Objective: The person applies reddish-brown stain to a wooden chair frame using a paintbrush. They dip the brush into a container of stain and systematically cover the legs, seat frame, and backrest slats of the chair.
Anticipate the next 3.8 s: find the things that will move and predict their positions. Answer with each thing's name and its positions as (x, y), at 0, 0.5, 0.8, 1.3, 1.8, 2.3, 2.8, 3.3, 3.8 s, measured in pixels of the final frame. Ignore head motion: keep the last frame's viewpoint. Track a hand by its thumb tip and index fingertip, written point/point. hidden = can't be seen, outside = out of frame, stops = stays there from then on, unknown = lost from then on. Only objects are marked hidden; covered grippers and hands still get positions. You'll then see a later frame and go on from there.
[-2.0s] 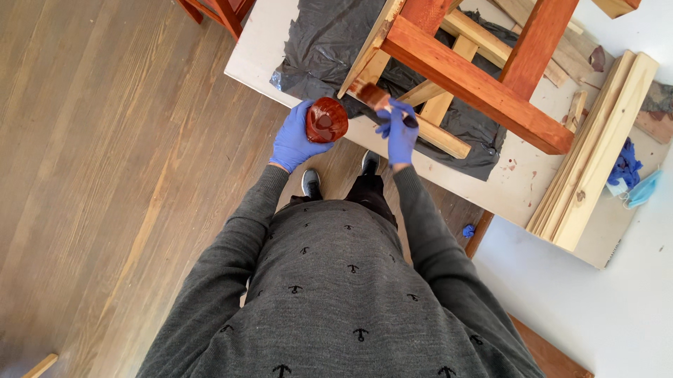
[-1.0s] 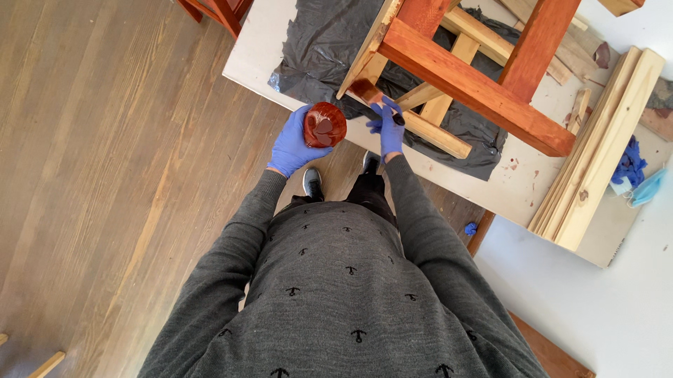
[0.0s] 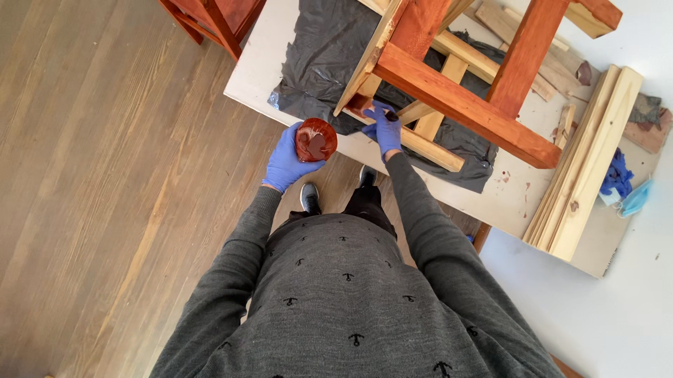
round cup of reddish-brown stain: (316, 141) (322, 140) (321, 143) (318, 146) (309, 145) (310, 146) (311, 146) (304, 148) (314, 146)
paintbrush with black-tipped handle: (373, 108) (372, 113) (386, 128) (384, 121) (357, 123) (363, 122) (376, 126) (345, 131) (365, 149)
left hand: (321, 167)/(304, 127) (328, 166)/(311, 125) (325, 169)/(312, 132) (320, 171)/(308, 139) (313, 170)/(299, 138) (312, 171)/(299, 137) (315, 170)/(300, 137) (310, 173)/(292, 137) (320, 171)/(305, 134)
right hand: (374, 107)/(372, 103) (375, 110)/(374, 109) (384, 128)/(381, 124) (382, 114)/(382, 119) (350, 129)/(350, 119) (352, 129)/(354, 120) (367, 128)/(366, 123) (342, 143)/(341, 132) (362, 161)/(360, 150)

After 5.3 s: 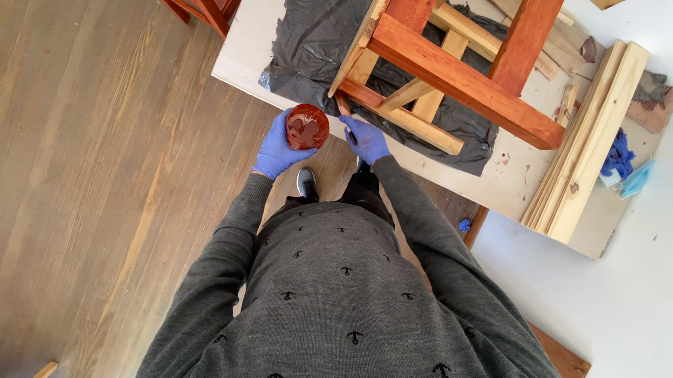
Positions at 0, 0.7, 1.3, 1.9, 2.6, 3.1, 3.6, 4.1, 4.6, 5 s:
paintbrush with black-tipped handle: (346, 116) (343, 108) (346, 107) (345, 110) (356, 116) (366, 124) (378, 125) (363, 98) (363, 92) (364, 98)
left hand: (316, 153)/(294, 111) (312, 156)/(293, 116) (314, 156)/(294, 116) (313, 157)/(299, 119) (319, 156)/(299, 117) (327, 159)/(309, 114) (326, 154)/(307, 110) (314, 154)/(291, 112) stops
right hand: (345, 131)/(341, 120) (344, 118)/(339, 111) (346, 116)/(340, 106) (343, 120)/(338, 111) (353, 123)/(348, 110) (362, 133)/(361, 120) (374, 131)/(376, 120) (364, 98)/(365, 93) (363, 92)/(363, 88) (366, 101)/(366, 95)

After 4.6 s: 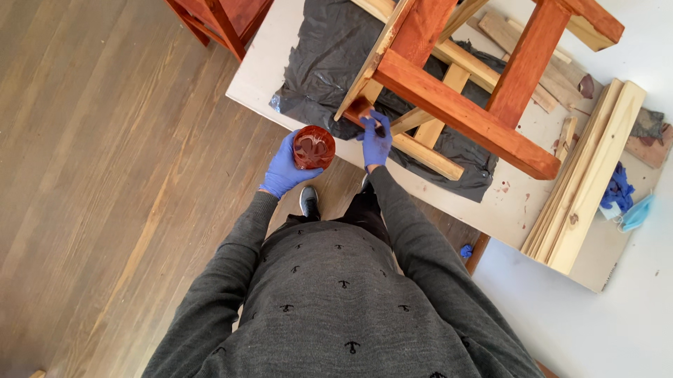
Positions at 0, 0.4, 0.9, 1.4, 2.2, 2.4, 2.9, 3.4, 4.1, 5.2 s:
round cup of reddish-brown stain: (313, 148) (313, 151) (317, 152) (321, 152) (329, 164) (333, 169) (335, 171) (341, 156) (343, 154) (379, 167)
paintbrush with black-tipped handle: (368, 117) (369, 122) (380, 144) (372, 150) (373, 157) (392, 170) (386, 164) (376, 161) (386, 165) (396, 182)
left hand: (321, 174)/(301, 132) (322, 177)/(302, 135) (325, 177)/(307, 134) (328, 179)/(312, 136) (341, 187)/(319, 148) (345, 193)/(322, 155) (346, 193)/(324, 157) (343, 181)/(333, 141) (345, 178)/(338, 139) (373, 189)/(383, 144)
right hand: (368, 116)/(368, 112) (371, 125)/(371, 120) (381, 149)/(382, 142) (372, 164)/(370, 154) (375, 171)/(369, 159) (387, 182)/(385, 170) (384, 175)/(381, 165) (376, 170)/(374, 160) (382, 174)/(382, 164) (396, 188)/(393, 179)

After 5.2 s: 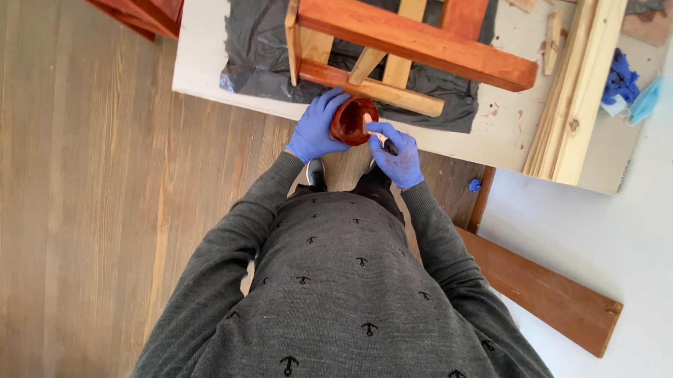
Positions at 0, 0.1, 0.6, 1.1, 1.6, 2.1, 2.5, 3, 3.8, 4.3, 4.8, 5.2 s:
round cup of reddish-brown stain: (354, 121) (354, 120) (359, 115) (338, 110) (328, 113) (330, 111) (324, 116) (318, 116) (316, 118) (323, 117) (340, 119) (343, 123)
paintbrush with black-tipped handle: (373, 132) (379, 133) (390, 129) (407, 112) (417, 108) (415, 99) (414, 97) (397, 105) (364, 117) (386, 130) (401, 129) (369, 126)
left hand: (354, 146)/(351, 95) (353, 146)/(351, 95) (354, 140)/(355, 92) (343, 133)/(329, 89) (336, 135)/(322, 92) (335, 138)/(322, 95) (329, 141)/(314, 99) (326, 142)/(309, 100) (323, 143)/(307, 101) (331, 142)/(314, 100) (353, 143)/(326, 102) (356, 147)/(329, 107)
right hand: (375, 140)/(368, 130) (378, 140)/(373, 132) (391, 141)/(385, 132) (412, 115)/(409, 107) (418, 103)/(417, 99) (416, 100)/(415, 95) (413, 96)/(411, 91) (400, 102)/(398, 96) (364, 130)/(362, 119) (385, 143)/(385, 131) (396, 142)/(393, 133) (372, 135)/(367, 127)

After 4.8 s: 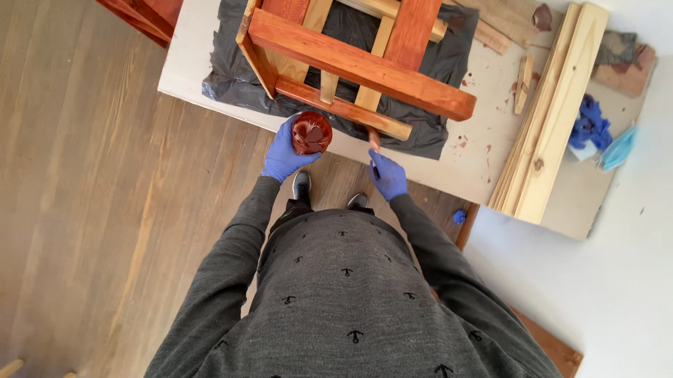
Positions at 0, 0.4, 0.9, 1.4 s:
paintbrush with black-tipped handle: (375, 150) (343, 144) (383, 152) (376, 122)
left hand: (322, 158)/(300, 116) (325, 161)/(302, 121) (323, 160)/(302, 121) (307, 157)/(291, 117)
right hand: (370, 162)/(367, 153) (347, 153)/(342, 145) (378, 161)/(376, 153) (378, 122)/(378, 117)

